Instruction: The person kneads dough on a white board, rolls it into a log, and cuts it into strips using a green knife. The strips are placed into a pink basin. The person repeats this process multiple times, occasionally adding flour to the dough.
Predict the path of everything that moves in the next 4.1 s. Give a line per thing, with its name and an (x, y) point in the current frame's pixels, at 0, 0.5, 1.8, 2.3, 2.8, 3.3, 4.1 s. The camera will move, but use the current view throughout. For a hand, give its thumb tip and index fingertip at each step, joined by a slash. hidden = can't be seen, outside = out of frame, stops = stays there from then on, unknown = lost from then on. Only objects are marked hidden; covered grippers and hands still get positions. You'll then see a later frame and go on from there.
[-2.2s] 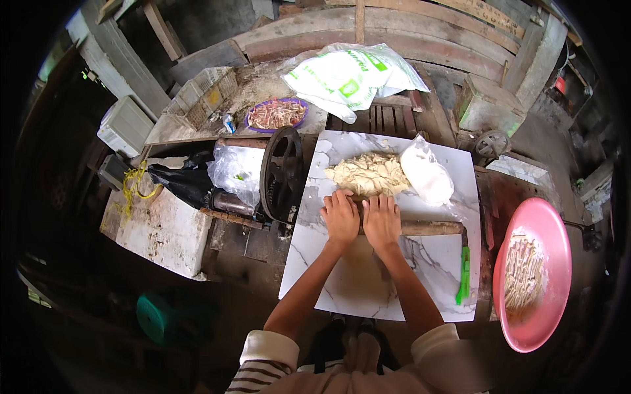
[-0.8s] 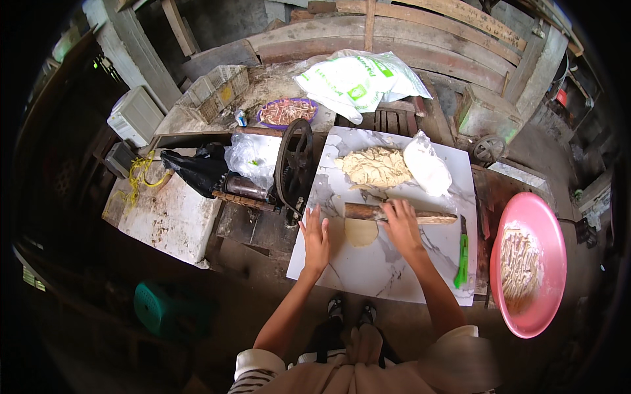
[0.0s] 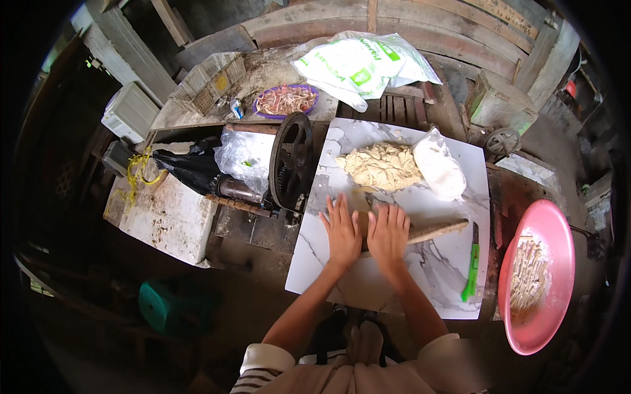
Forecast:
wooden rolling pin: (412, 236) (416, 236) (410, 250) (422, 202) (428, 207) stops
green-handled knife: (474, 262) (474, 262) (474, 262) (474, 262) (474, 262) (466, 272) (423, 241)
left hand: (357, 214)/(344, 197) (361, 219)/(345, 199) (365, 261)/(367, 239) (376, 205)/(380, 185) (448, 253)/(454, 241) (460, 260)/(458, 248) (361, 251)/(360, 223)
right hand: (373, 215)/(381, 208) (375, 225)/(381, 217) (409, 258)/(411, 238) (419, 212)/(422, 192) (469, 262)/(480, 250) (453, 269)/(465, 263) (400, 236)/(399, 225)

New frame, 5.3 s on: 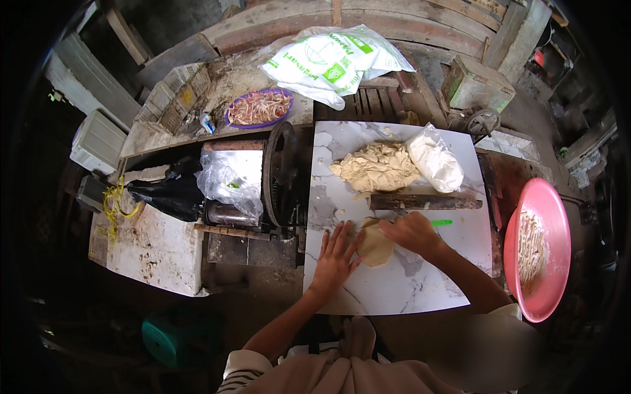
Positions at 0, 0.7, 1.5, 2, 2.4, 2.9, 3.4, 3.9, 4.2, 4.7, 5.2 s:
green-handled knife: (409, 226) (452, 230) (438, 231) (438, 231) (438, 231) (429, 240) (406, 259) (401, 258) (397, 264) (399, 283) (413, 312)
left hand: (362, 258)/(363, 232) (361, 247)/(355, 226) (370, 223)/(369, 216) (371, 177)/(363, 169) (370, 189)/(366, 179) (372, 245)/(379, 229) (375, 255)/(382, 230) (377, 257)/(384, 230) (372, 253)/(383, 229) (375, 251)/(383, 228) (380, 251)/(381, 224)
right hand: (391, 228)/(393, 229) (435, 231)/(437, 228) (375, 227)/(377, 217) (383, 181)/(397, 175) (401, 192)/(409, 187) (423, 242)/(426, 230) (397, 270)/(401, 235) (391, 270)/(397, 234) (387, 270)/(394, 236) (388, 283)/(395, 250) (402, 298)/(408, 270)

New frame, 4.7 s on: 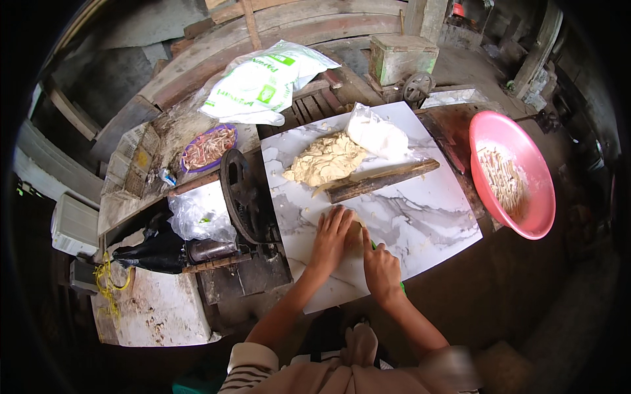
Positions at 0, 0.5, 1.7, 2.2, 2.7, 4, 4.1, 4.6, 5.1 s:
green-handled knife: (377, 250) (402, 272) (422, 232) (422, 232) (422, 232) (347, 240) (345, 241) (343, 246) (341, 247)
left hand: (353, 237)/(351, 212) (356, 235)/(348, 210) (357, 220)/(356, 211) (330, 172)/(327, 170) (326, 174)/(302, 173) (330, 249)/(328, 225) stops
right hand: (376, 260)/(368, 227) (396, 270)/(389, 242) (361, 224)/(367, 217) (338, 168)/(340, 166) (334, 172)/(343, 158) (352, 245)/(342, 218) (351, 245)/(342, 217) (343, 245)/(340, 216) (343, 250)/(340, 221)

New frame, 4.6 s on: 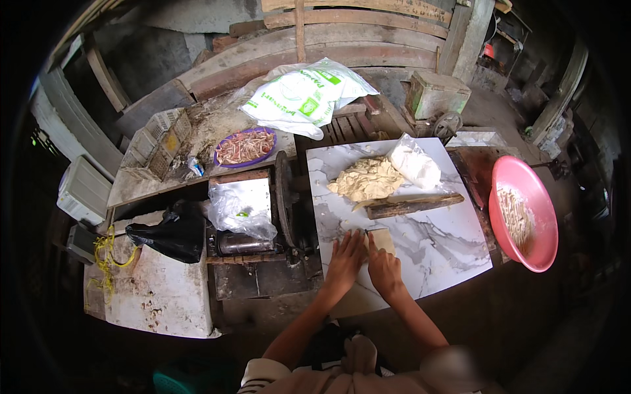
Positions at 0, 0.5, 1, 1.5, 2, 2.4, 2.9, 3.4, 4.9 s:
green-handled knife: (378, 258) (374, 260) (375, 272) (380, 288) (423, 261) (423, 252) (423, 252) (423, 252) (412, 251)
left hand: (361, 259)/(363, 238) (358, 261)/(363, 238) (353, 260)/(362, 238) (360, 259)/(364, 238) (361, 251)/(359, 232) (364, 250)/(359, 238) (367, 201)/(366, 197) (360, 186)/(352, 175) (371, 281)/(370, 260)
right hand: (371, 260)/(373, 232) (370, 264)/(372, 237) (372, 278)/(374, 246) (374, 295)/(379, 265) (419, 248)/(426, 228) (380, 247)/(381, 229) (372, 204)/(374, 201) (373, 185)/(389, 174) (394, 257)/(395, 253)

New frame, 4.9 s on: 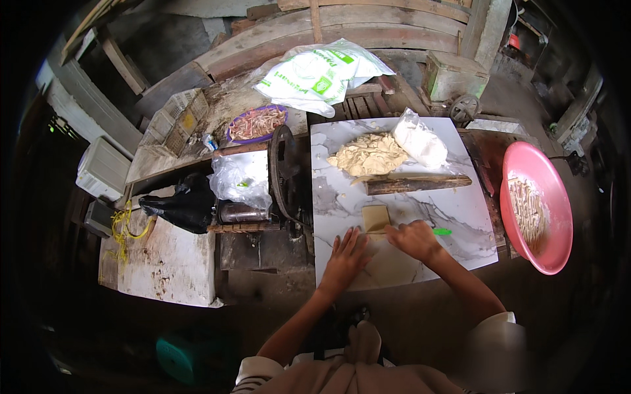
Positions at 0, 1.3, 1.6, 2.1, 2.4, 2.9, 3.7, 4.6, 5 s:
green-handled knife: (412, 231) (419, 230) (427, 229) (447, 231) (445, 240) (440, 242) stops
left hand: (368, 260)/(367, 237) (370, 262)/(373, 237) (368, 262)/(372, 238) (367, 253)/(362, 237) (369, 242)/(361, 235) (368, 240)/(361, 232) (372, 163)/(369, 156) (367, 241)/(361, 208) (368, 251)/(371, 221)
right hand: (393, 236)/(395, 232) (400, 234)/(402, 232) (410, 233)/(410, 230) (436, 230)/(442, 223) (420, 228)/(429, 219) (378, 237)/(386, 233) (380, 167)/(383, 163) (395, 257)/(397, 236) (396, 251)/(399, 231)

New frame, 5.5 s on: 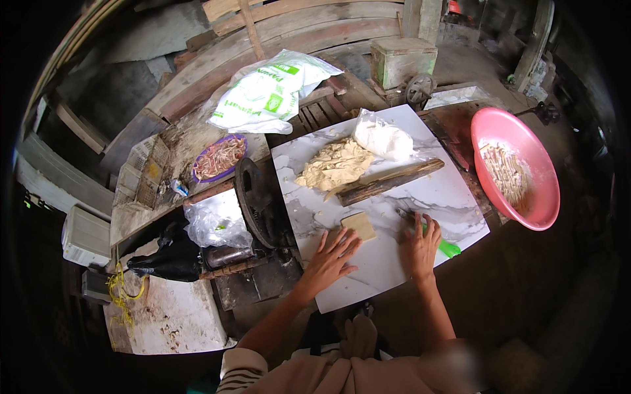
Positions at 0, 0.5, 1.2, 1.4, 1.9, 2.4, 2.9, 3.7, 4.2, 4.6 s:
green-handled knife: (432, 234) (413, 235) (392, 250) (387, 248) (386, 248) (387, 254) (389, 262) (399, 273) (384, 249) (381, 250)
left hand: (357, 269)/(360, 241) (367, 262)/(373, 229) (360, 247)/(359, 218) (359, 246)/(359, 218) (356, 242)/(360, 218) (358, 241)/(360, 219) (360, 244)/(362, 217) stops
right hand: (410, 232)/(419, 213) (407, 233)/(411, 226) (382, 246)/(385, 227) (378, 244)/(380, 226) (376, 242)/(378, 228) (377, 247)/(378, 238) (379, 254)/(382, 245) (388, 264)/(392, 254) (370, 241)/(375, 228) (367, 243)/(372, 234)

